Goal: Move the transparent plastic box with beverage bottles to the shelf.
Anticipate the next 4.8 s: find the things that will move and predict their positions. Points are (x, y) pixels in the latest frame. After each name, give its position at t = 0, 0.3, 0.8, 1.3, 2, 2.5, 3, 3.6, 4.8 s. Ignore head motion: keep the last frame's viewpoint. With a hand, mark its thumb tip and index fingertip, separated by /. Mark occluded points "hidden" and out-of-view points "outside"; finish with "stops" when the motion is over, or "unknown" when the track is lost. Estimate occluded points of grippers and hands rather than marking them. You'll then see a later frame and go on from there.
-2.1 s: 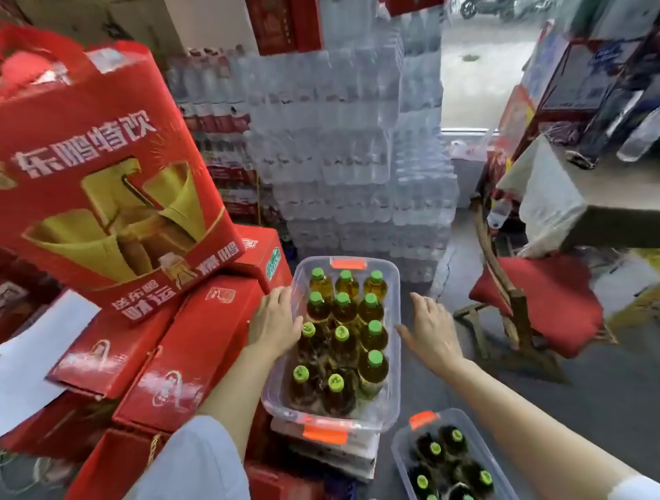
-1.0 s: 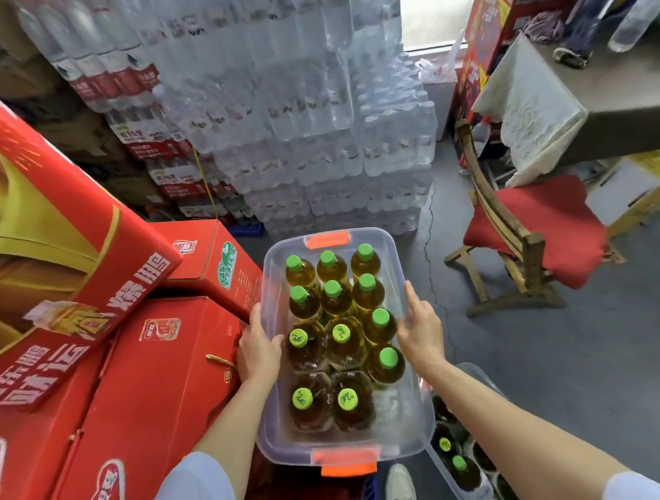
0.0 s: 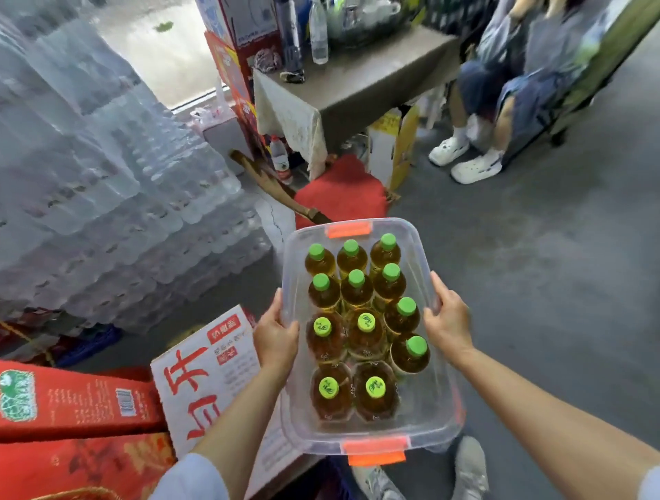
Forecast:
clear plastic box with twelve bottles: (366, 338) (467, 355) outside outside outside hidden hidden hidden hidden
left hand: (302, 313)/(280, 287) (403, 312)/(387, 277) outside outside outside unknown
right hand: (430, 307)/(433, 271) (548, 342)/(562, 305) outside outside unknown

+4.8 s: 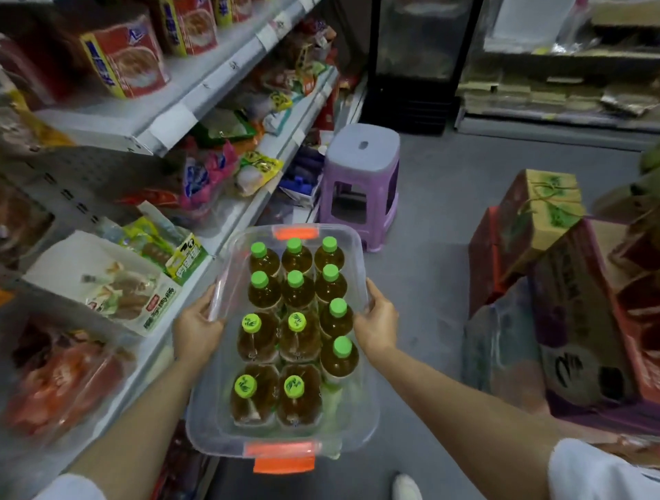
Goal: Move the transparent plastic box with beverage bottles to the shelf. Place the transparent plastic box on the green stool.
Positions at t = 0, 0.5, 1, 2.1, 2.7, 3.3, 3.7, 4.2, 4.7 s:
clear plastic box with twelve bottles: (287, 342) (284, 338) (297, 358) (297, 358) (297, 358) hidden hidden hidden hidden
left hand: (230, 316)/(213, 287) (232, 320)/(218, 288) (222, 295)/(194, 266) unknown
right hand: (353, 304)/(361, 276) (345, 317)/(356, 285) (330, 283)/(346, 246) outside/(198, 320) unknown

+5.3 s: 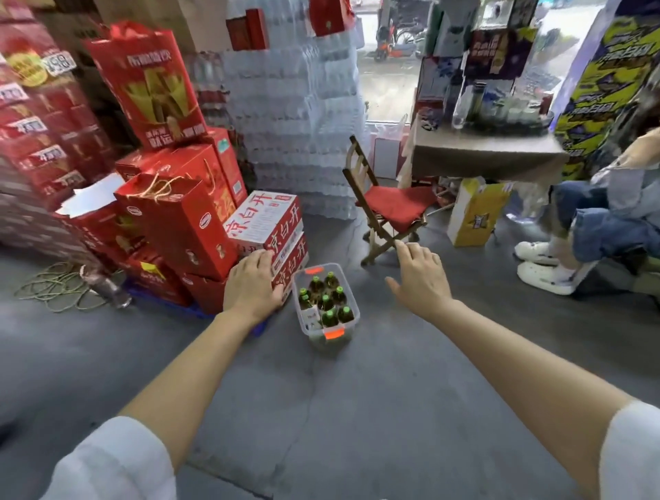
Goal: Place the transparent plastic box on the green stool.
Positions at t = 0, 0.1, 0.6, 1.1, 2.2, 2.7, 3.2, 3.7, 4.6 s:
clear plastic box with eight bottles: (325, 302) (325, 302) (325, 302) (325, 302) (331, 296) (356, 262) (392, 276) (441, 346) outside
left hand: (281, 283)/(267, 251) (284, 266)/(271, 238) (288, 241)/(280, 224) (297, 273)/(289, 261) (304, 291)/(298, 279) (331, 249)/(329, 235) (381, 246)/(389, 233) (465, 300)/(492, 299) outside
right hand: (388, 279)/(399, 243) (384, 256)/(392, 226) (350, 231)/(356, 211) (339, 263)/(342, 253) (356, 286)/(356, 272) (388, 261)/(394, 248) (425, 294)/(443, 283) (455, 399)/(496, 414) outside

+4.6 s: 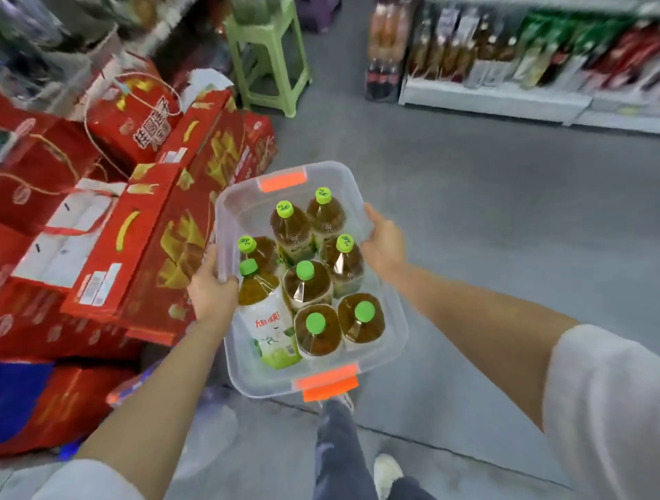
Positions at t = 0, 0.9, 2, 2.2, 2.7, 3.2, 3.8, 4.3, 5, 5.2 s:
clear plastic box with eight bottles: (307, 283) (319, 19) outside outside outside outside outside outside outside outside
left hand: (233, 280)/(217, 243) (278, 60)/(271, 40) outside outside outside outside outside outside outside outside
right hand: (372, 247)/(366, 206) (371, 54)/(377, 27) outside outside outside outside outside outside outside outside

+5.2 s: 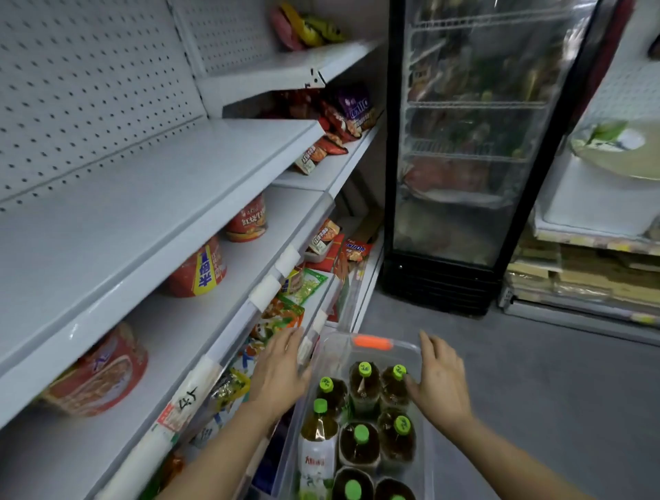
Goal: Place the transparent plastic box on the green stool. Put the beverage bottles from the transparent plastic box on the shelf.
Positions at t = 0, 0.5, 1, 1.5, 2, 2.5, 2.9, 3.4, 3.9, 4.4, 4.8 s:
left hand: (312, 361)/(299, 322) (255, 274)/(241, 222) outside outside unknown
right hand: (405, 375)/(421, 333) (368, 270)/(386, 212) (186, 207)/(185, 118) outside outside unknown

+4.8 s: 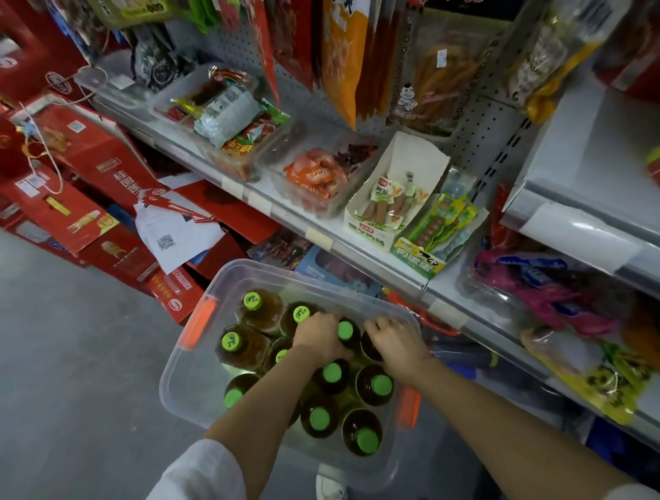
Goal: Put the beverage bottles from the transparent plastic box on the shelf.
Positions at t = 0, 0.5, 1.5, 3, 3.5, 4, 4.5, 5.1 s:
green tea bottle with green cap: (345, 334) (334, 304) hidden hidden outside outside outside outside
green tea bottle with green cap: (371, 345) (408, 324) hidden hidden outside outside outside outside
left hand: (352, 352)/(344, 318) (349, 313)/(321, 273) unknown
right hand: (390, 347)/(371, 323) (396, 343)/(407, 295) unknown

